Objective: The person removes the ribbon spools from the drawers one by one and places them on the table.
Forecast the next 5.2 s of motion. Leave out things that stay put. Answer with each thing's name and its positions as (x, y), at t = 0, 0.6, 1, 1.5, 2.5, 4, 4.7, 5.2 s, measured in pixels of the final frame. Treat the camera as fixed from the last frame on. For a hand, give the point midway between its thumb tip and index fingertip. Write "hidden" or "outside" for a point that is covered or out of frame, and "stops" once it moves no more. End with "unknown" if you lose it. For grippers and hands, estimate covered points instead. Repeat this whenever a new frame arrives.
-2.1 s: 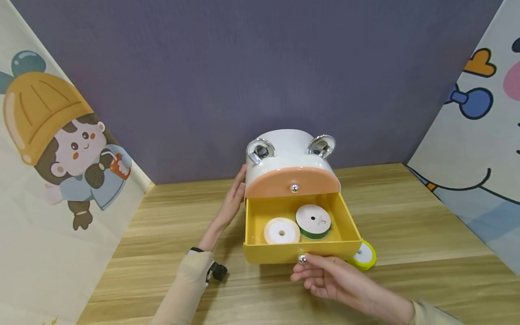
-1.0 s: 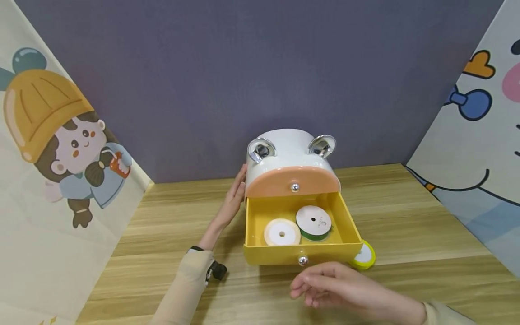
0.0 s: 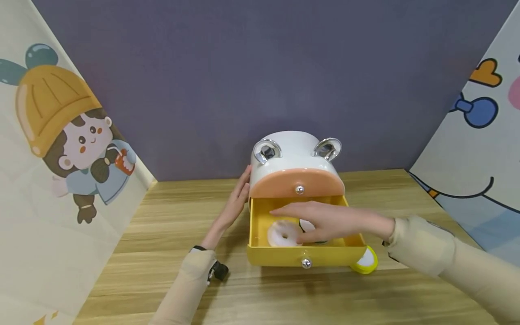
cream ribbon spool: (284, 235) (284, 236) (284, 236) (286, 235) (293, 222) (384, 223) (395, 241) (395, 253)
right hand: (286, 227) (286, 236) (283, 237) (286, 235) (294, 227) (383, 227) (397, 244) (397, 253)

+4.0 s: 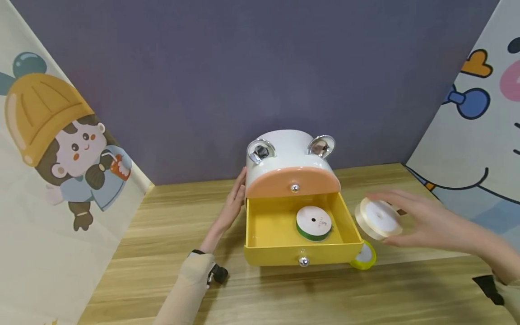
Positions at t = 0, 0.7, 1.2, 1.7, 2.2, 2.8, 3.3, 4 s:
cream ribbon spool: (379, 218) (391, 235) (392, 247) (394, 252) (393, 253) (395, 252) (396, 254) (390, 256)
right hand: (378, 222) (393, 239) (394, 247) (395, 253) (394, 255) (396, 256) (398, 260) (376, 207)

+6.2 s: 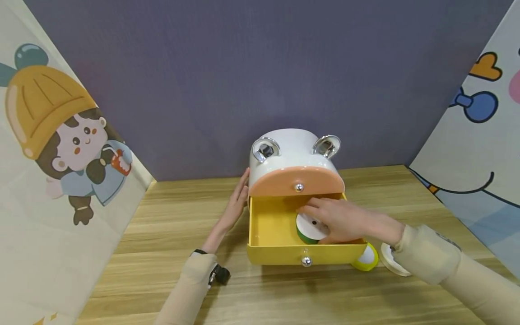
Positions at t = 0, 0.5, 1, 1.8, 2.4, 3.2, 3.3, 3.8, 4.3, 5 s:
green ribbon spool: (314, 225) (316, 221) (323, 217) (356, 214) (378, 214) (375, 212) (375, 213) (371, 215) (369, 220) (367, 223)
right hand: (311, 230) (312, 226) (318, 223) (351, 219) (372, 218) (374, 215) (374, 215) (369, 218) (366, 224) (364, 227)

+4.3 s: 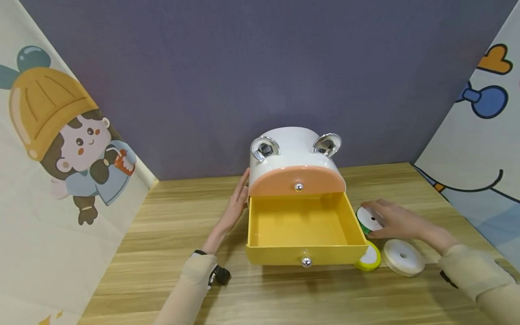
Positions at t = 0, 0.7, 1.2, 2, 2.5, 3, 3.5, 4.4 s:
right hand: (368, 223) (367, 226) (366, 226) (364, 223) (365, 225) (368, 225) (378, 236) (311, 277)

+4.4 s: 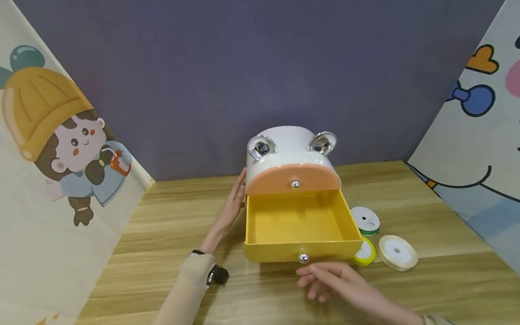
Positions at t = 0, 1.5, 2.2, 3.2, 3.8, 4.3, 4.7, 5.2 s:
yellow drawer: (301, 231) (297, 216) (295, 208) (293, 203) stops
grey-green drawer: hidden hidden (282, 222) (282, 222) (289, 219) (290, 223) (292, 229) (295, 236)
right hand: (308, 274) (297, 234) (294, 219) (296, 232) (289, 227) (290, 233) (293, 244) (296, 258)

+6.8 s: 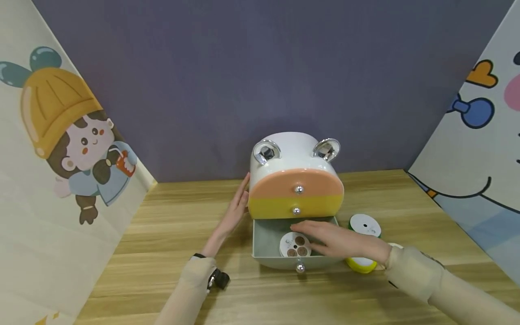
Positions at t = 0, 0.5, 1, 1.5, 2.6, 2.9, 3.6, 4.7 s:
white spool with brown circles: (295, 246) (297, 245) (299, 238) (303, 236) (310, 236) (322, 235) (359, 232) (395, 219)
right hand: (302, 239) (301, 243) (300, 244) (306, 241) (324, 236) (334, 235) (370, 236) (403, 223)

